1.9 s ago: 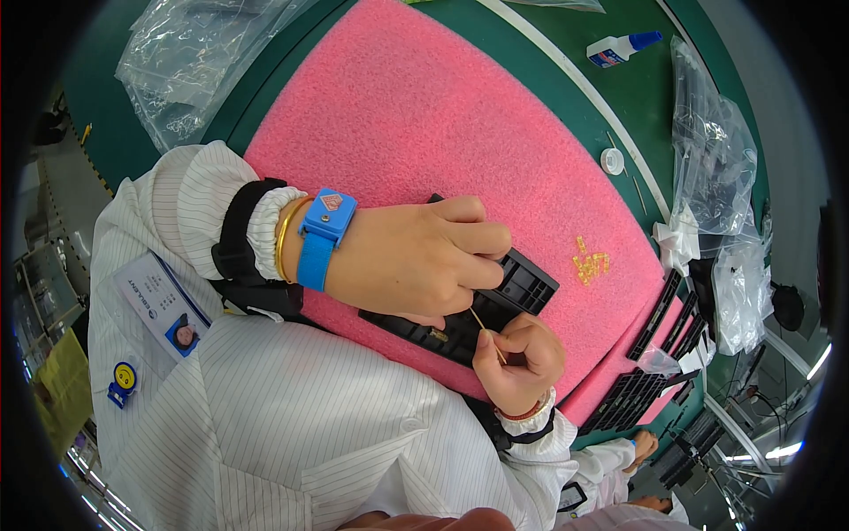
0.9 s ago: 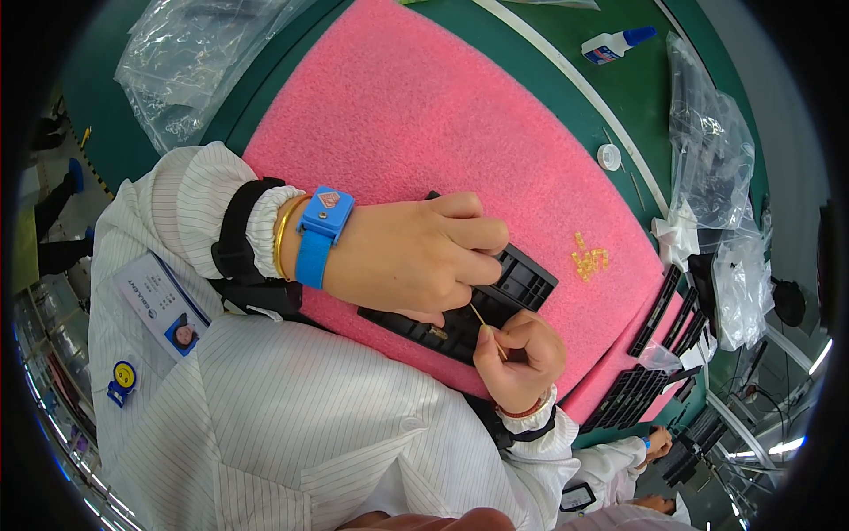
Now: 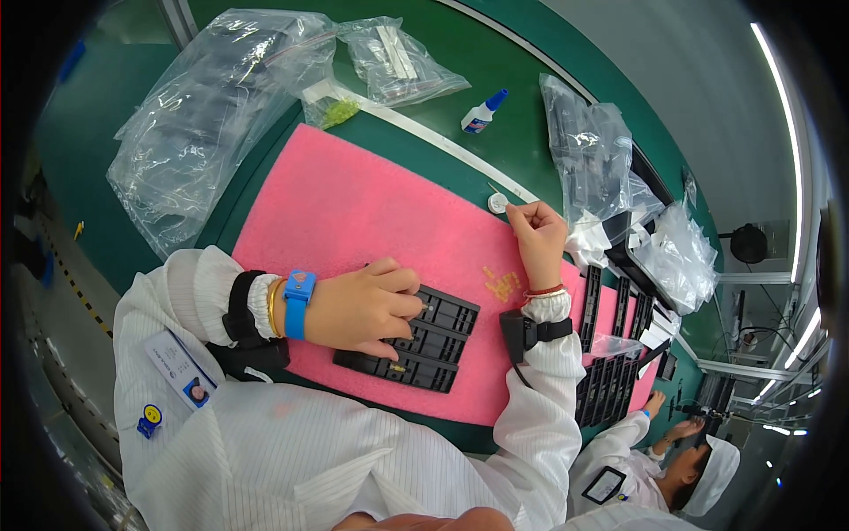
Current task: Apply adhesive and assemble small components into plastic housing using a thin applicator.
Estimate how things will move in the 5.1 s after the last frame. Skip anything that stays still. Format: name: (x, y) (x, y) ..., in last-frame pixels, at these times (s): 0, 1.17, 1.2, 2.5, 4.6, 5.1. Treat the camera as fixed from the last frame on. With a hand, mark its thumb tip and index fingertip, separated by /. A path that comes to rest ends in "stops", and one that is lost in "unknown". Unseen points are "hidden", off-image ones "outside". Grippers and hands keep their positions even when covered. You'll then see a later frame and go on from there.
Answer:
wooden toothpick applicator: (516, 211) (517, 208) (518, 208) (449, 393) (432, 394) (431, 394)
left hand: (386, 361)/(402, 337) (385, 358)/(401, 335) (385, 358)/(401, 335) (373, 387)/(378, 365) (379, 374)/(379, 364) (378, 374)/(377, 363)
right hand: (508, 206)/(512, 215) (513, 203)/(514, 214) (514, 202)/(515, 214) (439, 393)/(457, 402) (418, 393)/(440, 400) (419, 393)/(440, 399)

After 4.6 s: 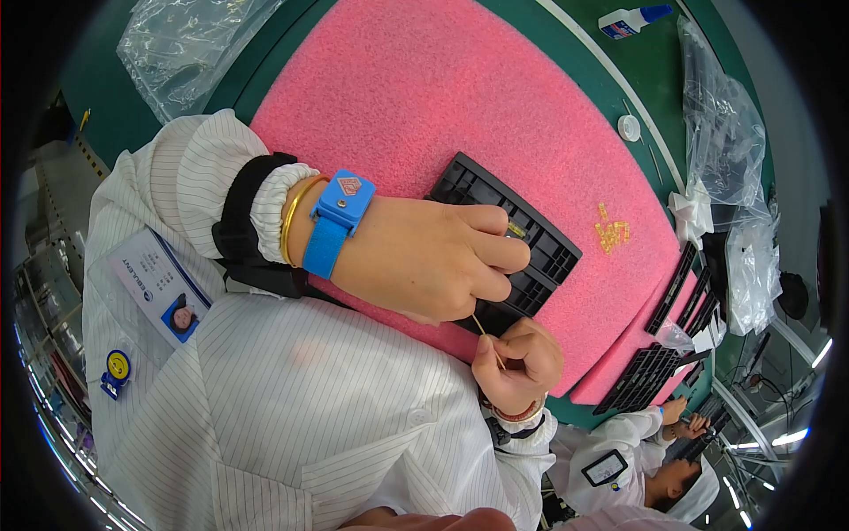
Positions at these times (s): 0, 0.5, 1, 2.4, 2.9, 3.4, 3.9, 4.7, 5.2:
wooden toothpick applicator: (490, 342) (489, 342) (489, 342) hidden (488, 340) (490, 340) (490, 340) (531, 344) (524, 341)

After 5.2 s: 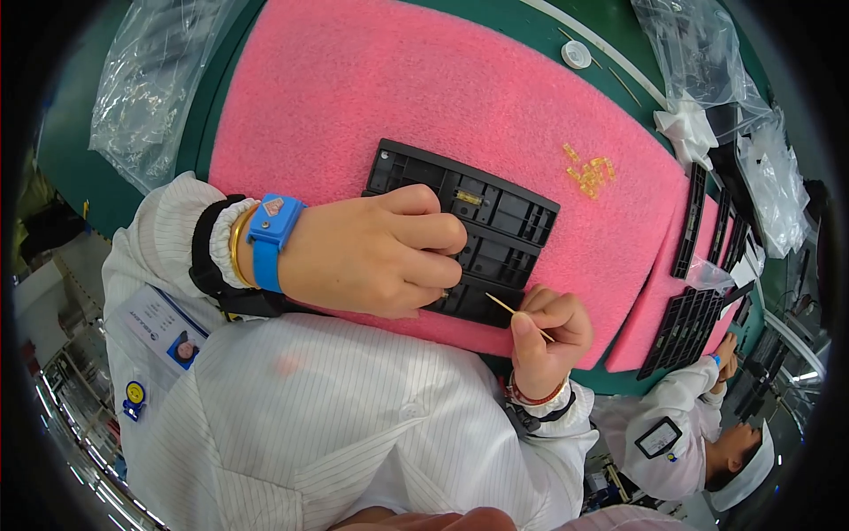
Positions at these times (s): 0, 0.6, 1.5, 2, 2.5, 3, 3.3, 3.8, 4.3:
wooden toothpick applicator: (520, 317) (518, 317) (516, 317) (512, 316) (477, 322) (474, 321) (481, 321) (493, 323) (492, 321)

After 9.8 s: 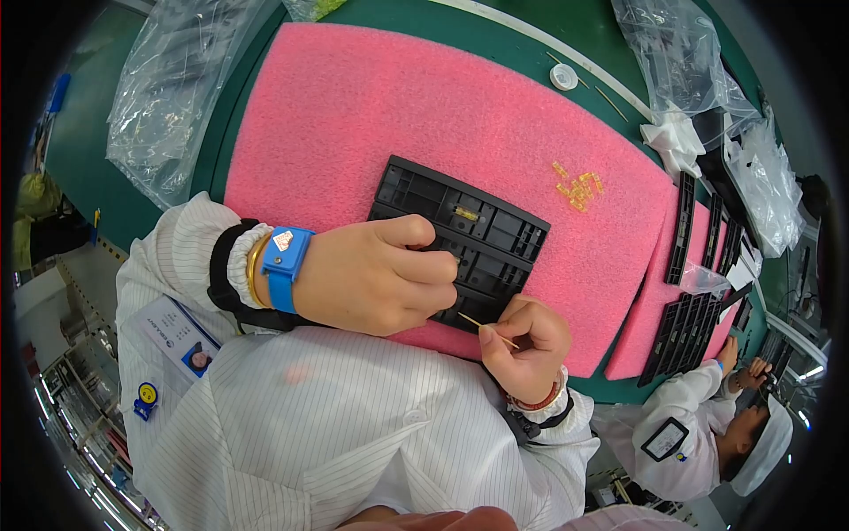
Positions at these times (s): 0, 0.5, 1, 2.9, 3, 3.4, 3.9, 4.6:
wooden toothpick applicator: (488, 331) (489, 330) (491, 328) (479, 308) (477, 308) (571, 230) (592, 71) (586, 83)
black plastic housing strip: (434, 305) (434, 305) (434, 305) (428, 249) (426, 245) (405, 233) (395, 254) (394, 270)
black plastic housing strip: (450, 258) (450, 258) (450, 258) (464, 211) (464, 207) (457, 204) stops
left hand: (409, 310)/(420, 303) (412, 310)/(420, 303) (416, 306)/(420, 298) (384, 234)/(394, 205) (385, 227)/(390, 201) (399, 202)/(409, 178) (392, 219)/(385, 205) (373, 269)/(420, 224)
right hand: (478, 330)/(499, 339) (479, 330)/(499, 338) (478, 327)/(499, 337) (475, 308)/(493, 313) (473, 308)/(490, 312) (573, 230)/(587, 244) (593, 72)/(601, 86) (584, 79)/(590, 90)

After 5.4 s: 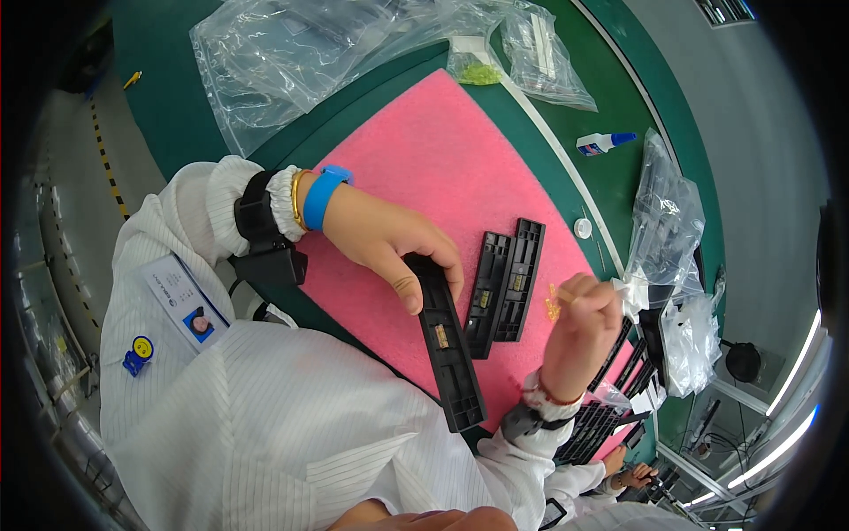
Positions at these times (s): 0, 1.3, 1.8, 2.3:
wooden toothpick applicator: (568, 297) (469, 332) stops
right hand: (567, 300)/(580, 316) (458, 333)/(474, 339) unknown

